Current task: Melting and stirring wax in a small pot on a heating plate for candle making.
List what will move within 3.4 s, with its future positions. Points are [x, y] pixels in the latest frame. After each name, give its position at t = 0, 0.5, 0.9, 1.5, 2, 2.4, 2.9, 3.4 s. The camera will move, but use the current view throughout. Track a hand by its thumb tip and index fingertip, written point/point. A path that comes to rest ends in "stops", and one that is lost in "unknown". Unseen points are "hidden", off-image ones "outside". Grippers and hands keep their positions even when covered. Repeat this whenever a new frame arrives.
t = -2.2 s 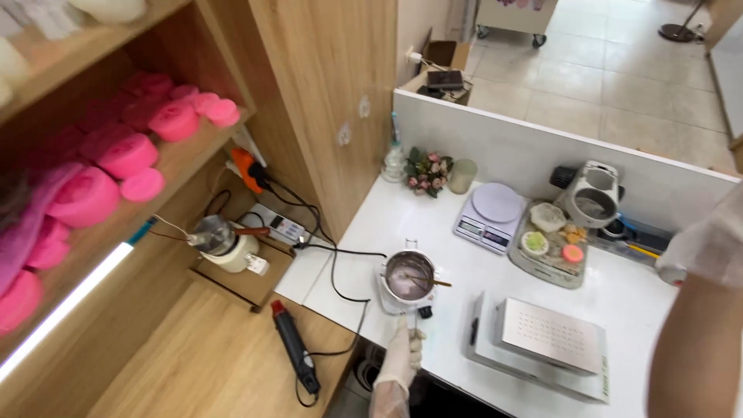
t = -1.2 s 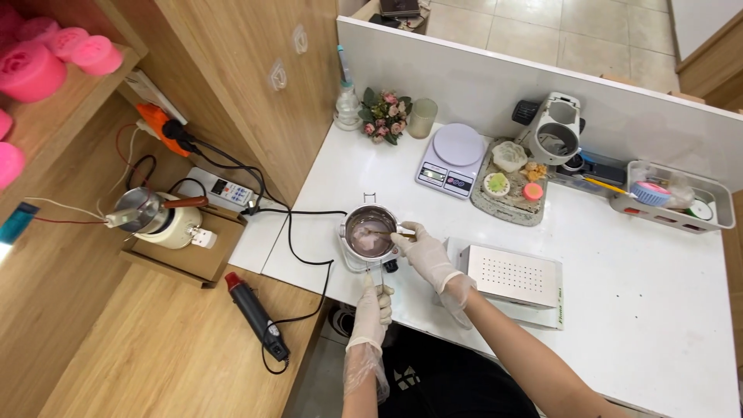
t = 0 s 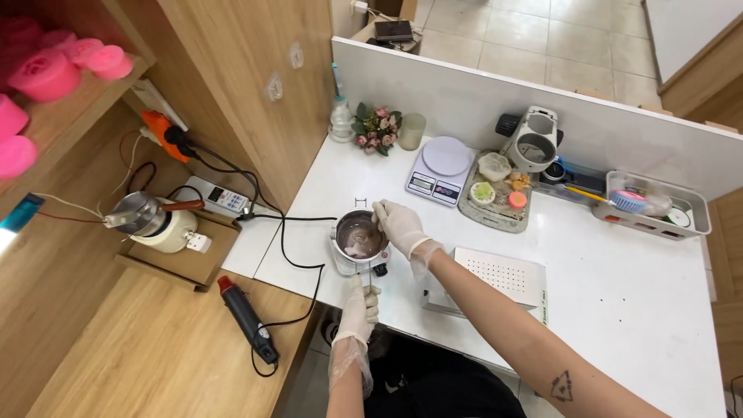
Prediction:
right hand: [374, 206]/[373, 224] [364, 206]/[367, 221] [366, 201]/[366, 218] [363, 201]/[362, 217] [362, 197]/[363, 213] [359, 205]/[362, 219] [366, 202]/[366, 216] [387, 204]/[391, 210]

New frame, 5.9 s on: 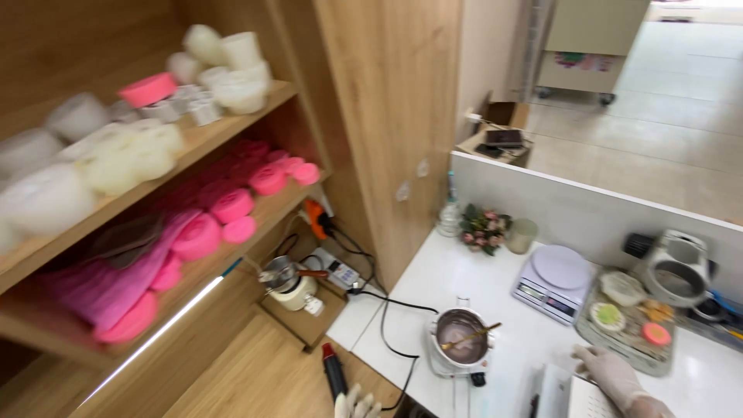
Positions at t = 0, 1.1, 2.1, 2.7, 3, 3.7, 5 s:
left hand: [340, 393]/[357, 387] [311, 388]/[307, 379] [403, 397]/[411, 403] [320, 399]/[303, 396] [324, 406]/[316, 396] [303, 401]/[291, 402] [359, 384]/[376, 366]

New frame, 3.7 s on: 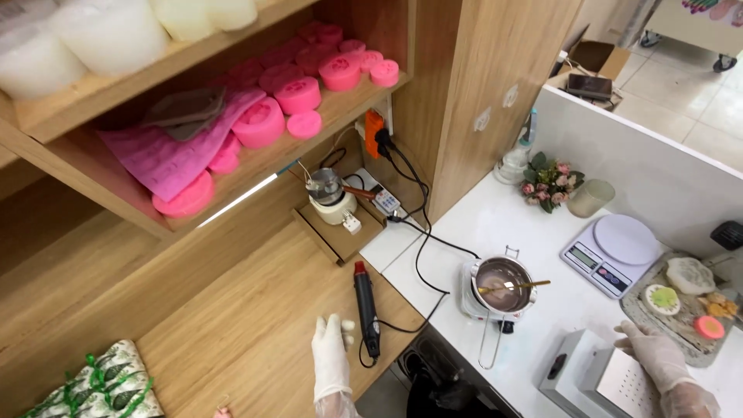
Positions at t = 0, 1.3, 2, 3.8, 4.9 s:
left hand: [335, 317]/[321, 316] [395, 314]/[413, 301] [412, 387]/[434, 385] [461, 341]/[482, 355] [486, 331]/[505, 356]
right hand: [624, 323]/[616, 330] [630, 328]/[624, 335] [626, 323]/[618, 331] [526, 306]/[511, 308] [632, 352]/[632, 363]

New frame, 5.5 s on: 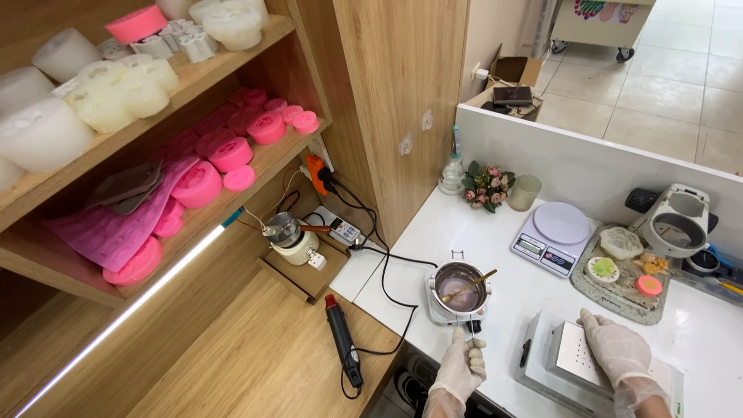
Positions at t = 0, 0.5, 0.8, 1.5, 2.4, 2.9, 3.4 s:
right hand: [584, 313]/[587, 324] [583, 315]/[587, 324] [582, 316]/[586, 326] [579, 313]/[586, 322] [582, 313]/[587, 318] [576, 311]/[579, 320] [569, 316]/[570, 315]

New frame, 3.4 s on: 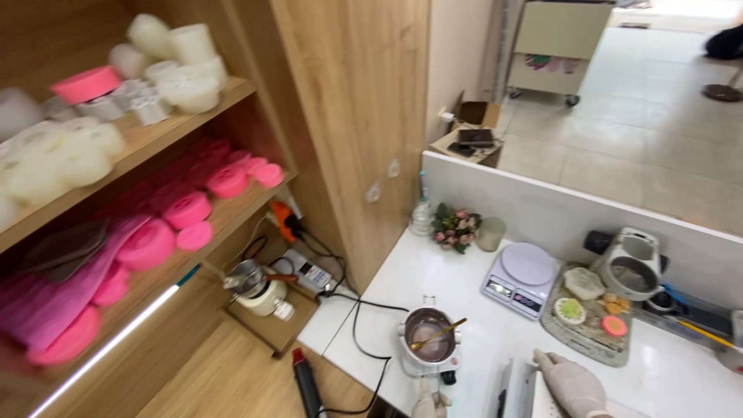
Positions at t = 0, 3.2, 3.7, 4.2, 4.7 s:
gold stirring spoon: [440, 333] [440, 333] [440, 333] [447, 352] [432, 330]

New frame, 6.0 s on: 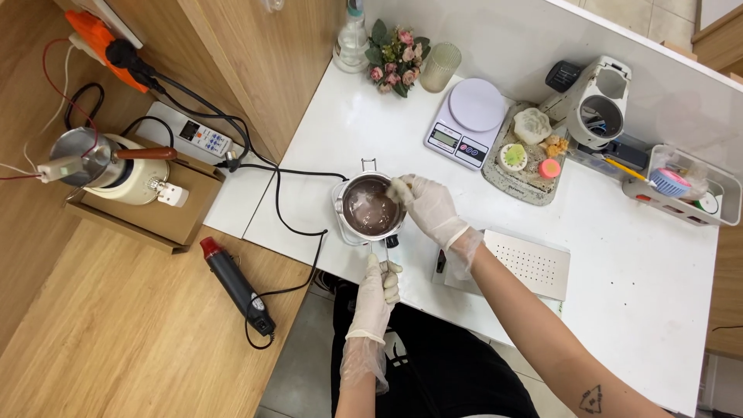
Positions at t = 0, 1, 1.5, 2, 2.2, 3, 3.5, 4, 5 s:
black heat gun with red nozzle: [238, 286] [238, 286] [238, 286] [238, 286] [238, 286] [229, 288] [199, 315] [200, 388] [311, 269]
left hand: [371, 255]/[396, 272] [373, 256]/[399, 273] [377, 260]/[401, 276] [347, 281]/[365, 282] [311, 323]/[329, 318] [270, 299]/[255, 315] [225, 336]/[188, 337] [162, 370]/[135, 354] [254, 296]/[233, 282]
right hand: [393, 180]/[390, 197] [387, 193]/[381, 201] [403, 191]/[403, 210] [424, 191]/[426, 179] [454, 208]/[446, 196] [450, 265]/[439, 255] [338, 364]/[324, 321] [195, 379]/[131, 323] [296, 282]/[292, 228]

